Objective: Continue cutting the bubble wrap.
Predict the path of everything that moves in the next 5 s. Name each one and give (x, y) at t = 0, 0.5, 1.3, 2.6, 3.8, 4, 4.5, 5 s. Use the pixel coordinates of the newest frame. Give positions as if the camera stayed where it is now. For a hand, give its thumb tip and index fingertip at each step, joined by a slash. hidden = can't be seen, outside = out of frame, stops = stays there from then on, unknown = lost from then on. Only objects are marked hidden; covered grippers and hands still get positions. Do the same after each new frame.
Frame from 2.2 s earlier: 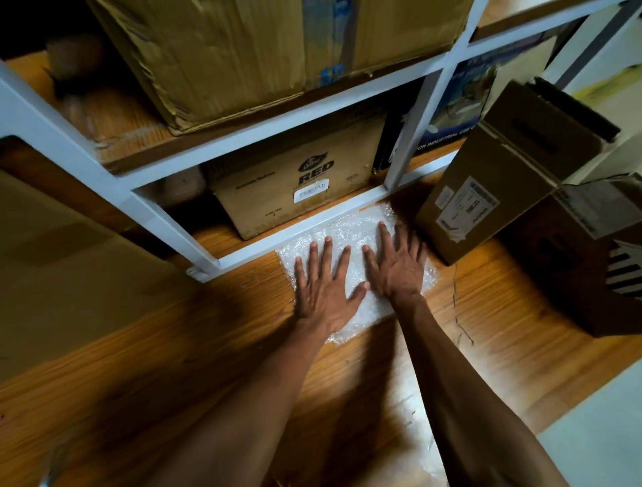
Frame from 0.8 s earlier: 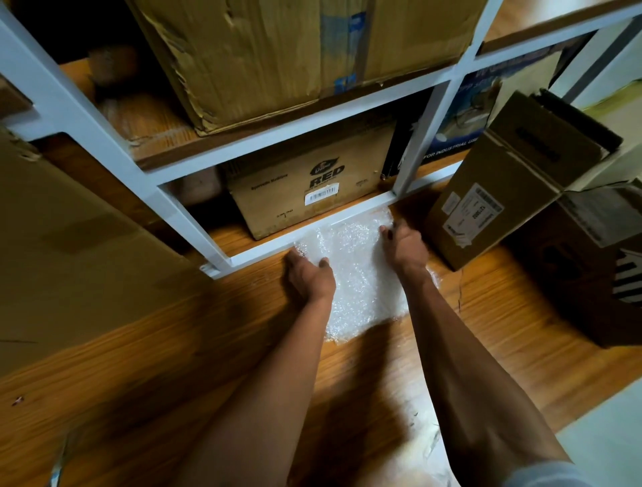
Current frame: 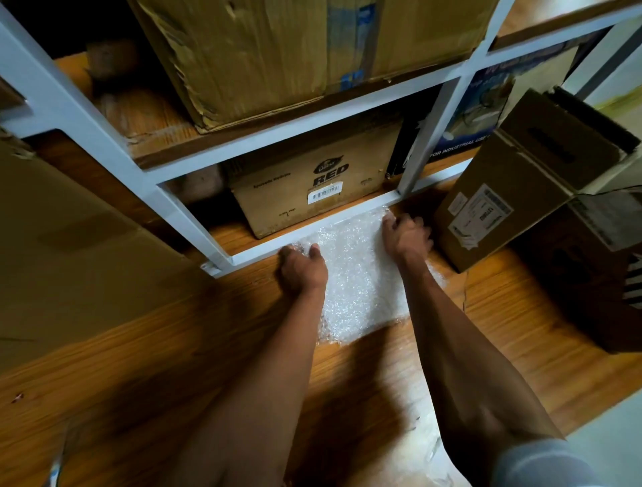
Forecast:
blue-handled scissors: (55, 470) (55, 470) (55, 470) (55, 470) (55, 470) (55, 470) (55, 470) (72, 471)
left hand: (314, 245)/(287, 249) (353, 269)/(325, 239) (362, 263)/(350, 234) (331, 294)/(302, 273) (343, 315)/(313, 294) (323, 331)/(296, 309) (226, 406)/(236, 392) outside
right hand: (389, 214)/(402, 221) (368, 235)/(374, 210) (376, 259)/(389, 232) (415, 268)/(428, 255) (443, 292)/(445, 280) (435, 313)/(445, 297) (284, 413)/(287, 397) outside

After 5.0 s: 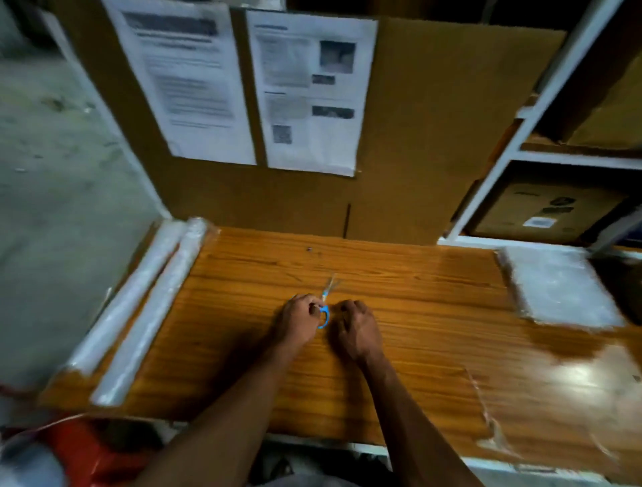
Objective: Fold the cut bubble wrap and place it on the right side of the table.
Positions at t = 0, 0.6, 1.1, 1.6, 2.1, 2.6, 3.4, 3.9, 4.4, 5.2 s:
blue-handled scissors: (324, 301) (316, 291) (370, 300) (454, 343) (499, 358) (494, 365) stops
bubble wrap roll: (155, 306) (155, 306) (249, 295) (363, 321) (419, 334) (396, 338) (367, 314) (362, 322) (348, 328) (324, 323)
left hand: (314, 309)/(321, 307) (195, 295)/(162, 287) (258, 324)/(247, 303) (366, 338)/(362, 311) (417, 346)/(417, 316) (410, 318)/(390, 315) (357, 314)/(367, 295) (362, 319)/(355, 305) (348, 314)/(343, 302) (323, 320)/(326, 301)
right hand: (340, 322)/(339, 313) (288, 310)/(296, 295) (339, 311)/(351, 311) (427, 356)/(433, 354) (468, 355)/(474, 359) (422, 326)/(423, 324) (380, 326)/(386, 319) (382, 324)/(372, 328) (381, 336)/(376, 344) (389, 341)/(398, 340)

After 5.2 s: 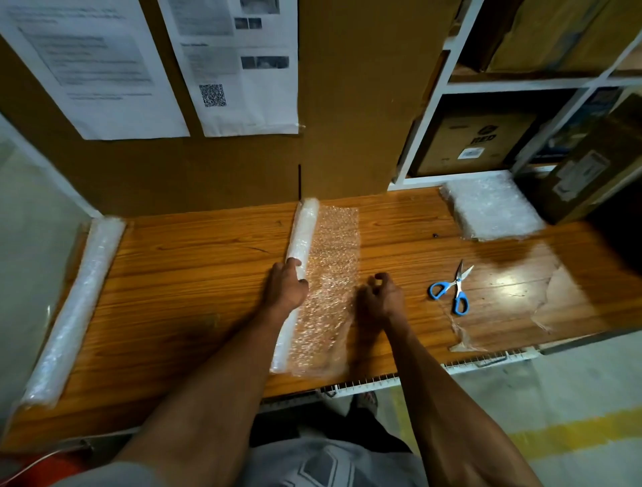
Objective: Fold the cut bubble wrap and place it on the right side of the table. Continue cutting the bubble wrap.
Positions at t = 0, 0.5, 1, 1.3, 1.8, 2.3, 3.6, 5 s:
blue-handled scissors: (455, 285) (455, 285) (455, 285) (455, 285) (455, 285) (454, 284) (395, 277) (341, 352)
bubble wrap roll: (301, 285) (303, 286) (299, 281) (301, 282) (281, 269) (276, 273) stops
left hand: (301, 282)/(299, 264) (304, 281)/(296, 266) (288, 281)/(277, 272) (314, 302)/(313, 281) (305, 293)/(301, 274) (386, 303)/(393, 293) (372, 276)/(389, 281) (347, 373)/(352, 372)
right hand: (365, 287)/(373, 284) (358, 308)/(370, 278) (362, 303)/(375, 281) (366, 305)/(378, 282) (375, 304)/(389, 283) (444, 304)/(449, 282) (404, 290)/(398, 276) (364, 400)/(357, 370)

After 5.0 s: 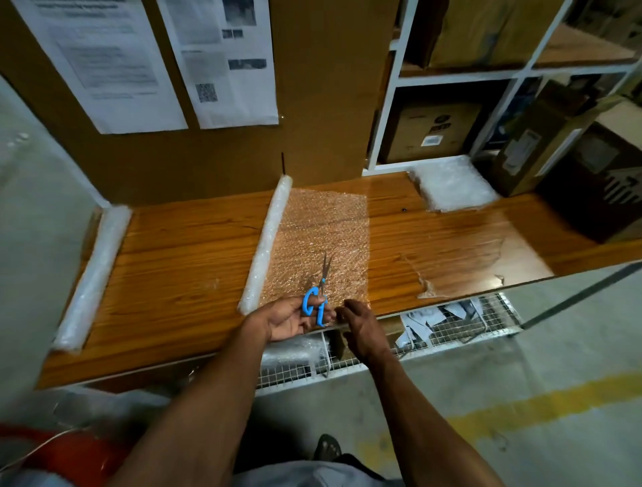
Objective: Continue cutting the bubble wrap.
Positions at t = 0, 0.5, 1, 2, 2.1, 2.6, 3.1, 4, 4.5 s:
blue-handled scissors: (320, 291) (313, 331) (297, 347) (288, 342) (290, 342) (294, 339) (297, 333) (300, 325) (302, 315)
left hand: (324, 302)/(330, 307) (314, 346)/(320, 351) (295, 365)/(300, 370) (304, 342)/(296, 355) (304, 343)/(296, 356) (302, 352)/(301, 356) (306, 335)/(304, 348) (306, 329)/(307, 339) (310, 327)/(306, 329)
right hand: (343, 338)/(337, 314) (332, 329)/(329, 331) (331, 332)/(325, 310) (327, 339)/(306, 313) (328, 337)/(307, 313) (334, 337)/(312, 312) (332, 341)/(312, 319) (319, 318)/(329, 289) (319, 317)/(332, 289)

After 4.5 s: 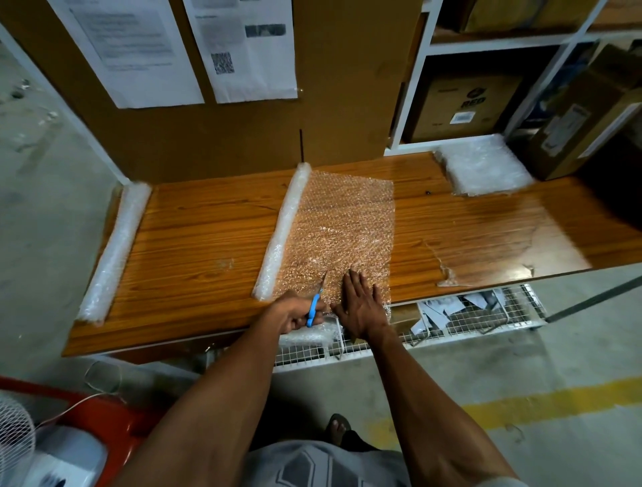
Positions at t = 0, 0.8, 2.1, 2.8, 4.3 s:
blue-handled scissors: (316, 298) (316, 295) (323, 280) (326, 273) (332, 256)
left hand: (325, 311)/(320, 312) (331, 305)/(324, 314) (333, 289)/(331, 296) (337, 281)/(336, 286) (336, 264)/(339, 268)
right hand: (334, 301)/(349, 273) (316, 298)/(343, 267) (340, 282)/(350, 257) (343, 270)/(354, 249) (347, 267)/(358, 245)

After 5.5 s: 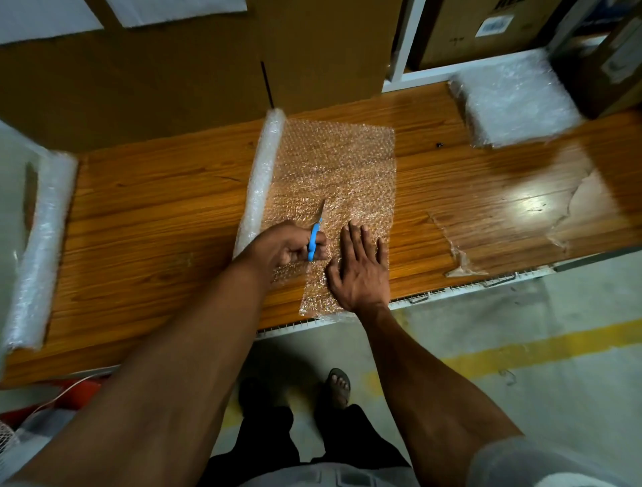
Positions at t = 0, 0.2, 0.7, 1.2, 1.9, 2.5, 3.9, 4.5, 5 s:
blue-handled scissors: (316, 230) (318, 228) (320, 216) (324, 209) (326, 201) (328, 189) (333, 179) (330, 167) (331, 163)
left hand: (324, 243)/(324, 245) (325, 239)/(327, 244) (329, 228)/(332, 234) (332, 221)/(335, 227) (337, 212)/(334, 218) (337, 199)/(338, 205) (348, 190)/(344, 199) (345, 172)/(340, 185) (340, 173)/(340, 177)
right hand: (334, 258)/(350, 227) (333, 259)/(351, 227) (334, 259)/(351, 227) (335, 258)/(351, 228) (335, 258)/(354, 228) (334, 259)/(353, 228) (339, 244)/(359, 213) (345, 199)/(359, 176) (346, 200)/(360, 176)

